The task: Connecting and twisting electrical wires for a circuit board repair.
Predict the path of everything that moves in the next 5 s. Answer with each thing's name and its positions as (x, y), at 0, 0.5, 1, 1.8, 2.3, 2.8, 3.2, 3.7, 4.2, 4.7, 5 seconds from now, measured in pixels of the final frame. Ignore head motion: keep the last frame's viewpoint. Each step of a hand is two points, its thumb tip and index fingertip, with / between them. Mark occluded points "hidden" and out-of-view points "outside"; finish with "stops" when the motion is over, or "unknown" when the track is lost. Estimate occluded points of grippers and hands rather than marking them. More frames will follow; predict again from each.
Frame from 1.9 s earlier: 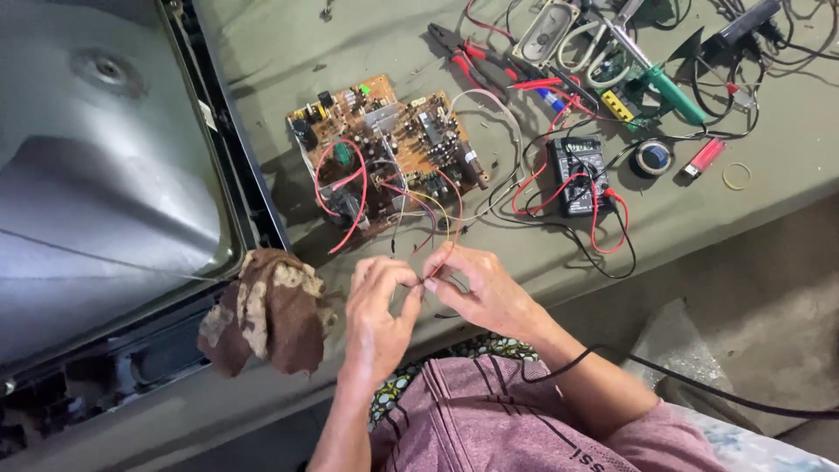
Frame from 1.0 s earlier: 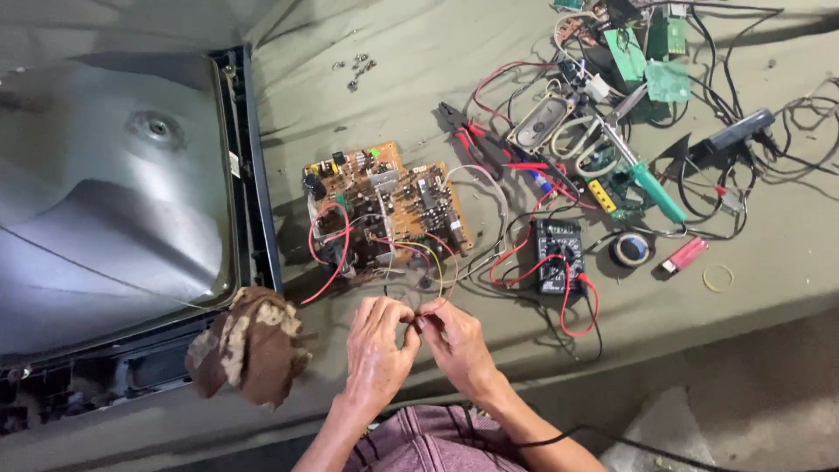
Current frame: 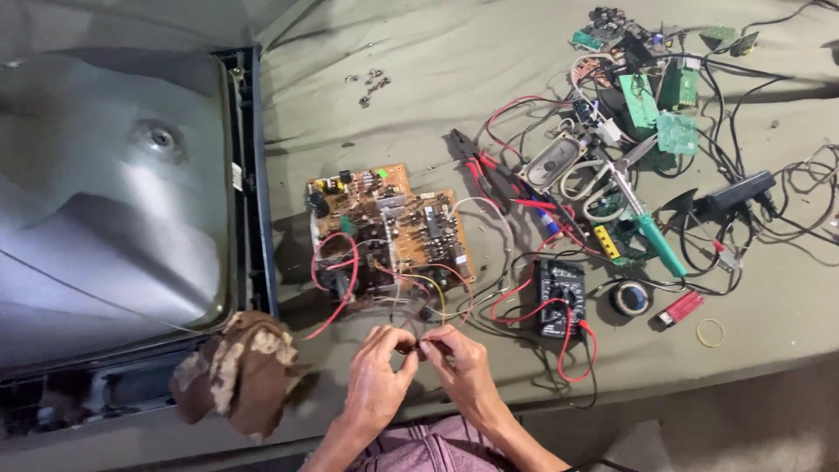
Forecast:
bunch of thin red, yellow and black wires: (422, 333) (378, 342) (368, 332) (375, 333) (368, 333) (365, 335) (369, 332) (376, 329) (377, 332) (373, 340) (365, 341)
left hand: (411, 357)/(413, 347) (364, 362)/(363, 353) (349, 353)/(344, 363) (349, 352)/(349, 361) (356, 371)/(356, 376) (348, 359)/(351, 348) (361, 347)/(360, 344) (364, 342)/(366, 336) (367, 345)/(366, 342) (365, 344)/(363, 345) (368, 350)/(362, 348)
right hand: (423, 344)/(424, 342) (375, 355)/(378, 346) (370, 352)/(369, 345) (366, 350)/(358, 359) (375, 340)/(371, 340) (378, 331)/(368, 335) (373, 334)/(366, 330) (373, 341)/(376, 325) (382, 341)/(375, 335) (361, 370)/(356, 367) (372, 342)/(363, 339)

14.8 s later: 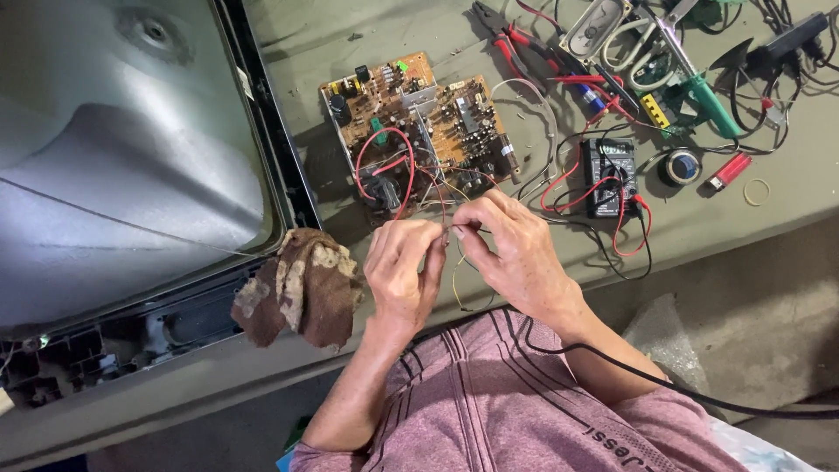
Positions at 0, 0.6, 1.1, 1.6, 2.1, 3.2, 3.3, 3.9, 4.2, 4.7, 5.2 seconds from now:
left hand: (440, 227)/(445, 234) (433, 232)/(438, 235) (447, 240)/(449, 248) (447, 243)/(442, 250) (440, 241)/(441, 243) (436, 242)/(450, 245) (438, 245)/(450, 243) (438, 247)/(444, 246) (440, 240)/(443, 238) (448, 229)/(450, 230) (453, 228)/(448, 227)
right hand: (462, 222)/(455, 222) (459, 225)/(454, 227) (460, 228)/(454, 231) (457, 232)/(453, 233) (456, 232)/(451, 232) (455, 240)/(446, 242) (455, 241)/(448, 242) (459, 238)/(451, 232) (457, 232)/(449, 233) (467, 226)/(462, 229) (465, 218)/(460, 220)

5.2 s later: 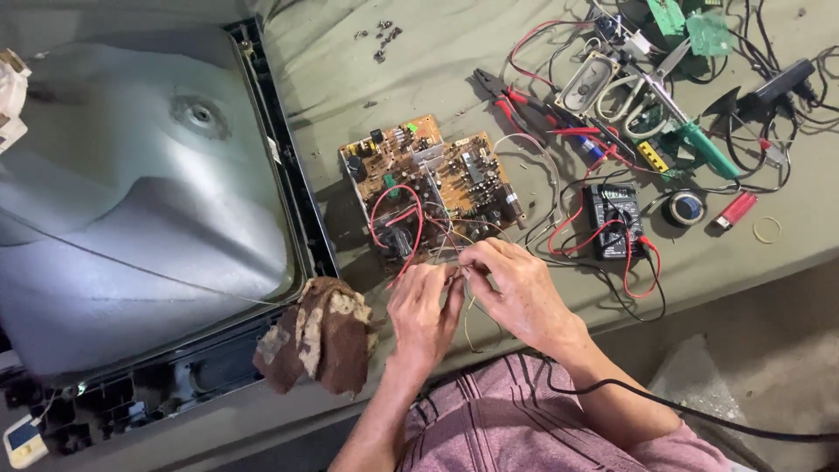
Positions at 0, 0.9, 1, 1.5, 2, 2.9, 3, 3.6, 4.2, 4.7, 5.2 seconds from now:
bunch of thin red, yellow and black wires: (459, 262) (460, 266) (461, 267) (457, 271) (456, 277) (453, 293) (452, 293) (446, 287) (440, 286) (442, 286) (451, 286)
left hand: (458, 275)/(453, 275) (457, 274)/(455, 272) (457, 277)/(454, 276) (452, 280)/(453, 281) (451, 289)/(449, 290) (451, 303)/(450, 306) (450, 305)/(448, 301) (442, 292)/(443, 297) (436, 292)/(435, 295) (435, 295)/(437, 297) (442, 298)/(453, 308)
right hand: (469, 266)/(463, 268) (469, 268)/(462, 269) (472, 269)/(463, 268) (467, 278)/(457, 275) (464, 285)/(460, 281) (465, 304)/(456, 298) (469, 303)/(458, 298) (459, 291)/(450, 290) (451, 287)/(441, 287) (456, 290)/(444, 281) (466, 294)/(457, 293)

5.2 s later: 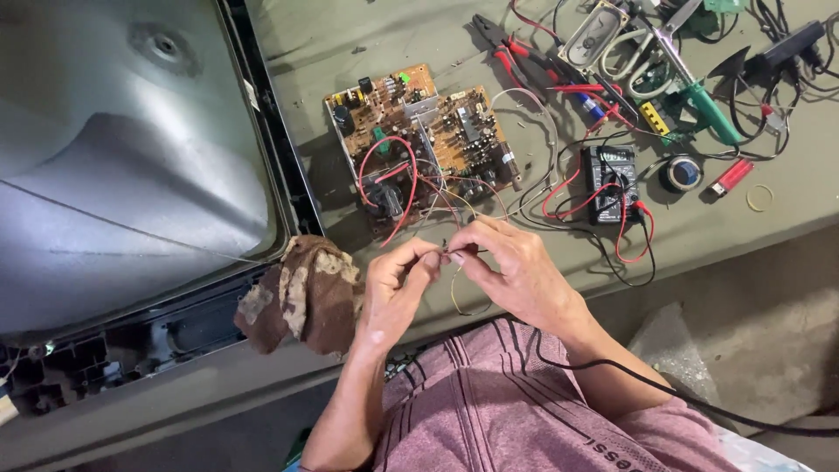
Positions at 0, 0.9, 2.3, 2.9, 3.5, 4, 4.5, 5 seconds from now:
left hand: (435, 255)/(446, 266) (447, 255)/(450, 253) (453, 255)/(448, 259) (448, 251)/(450, 254) (446, 250)/(446, 249) (439, 250)/(444, 252) (436, 251)/(442, 254) (444, 264)/(443, 258)

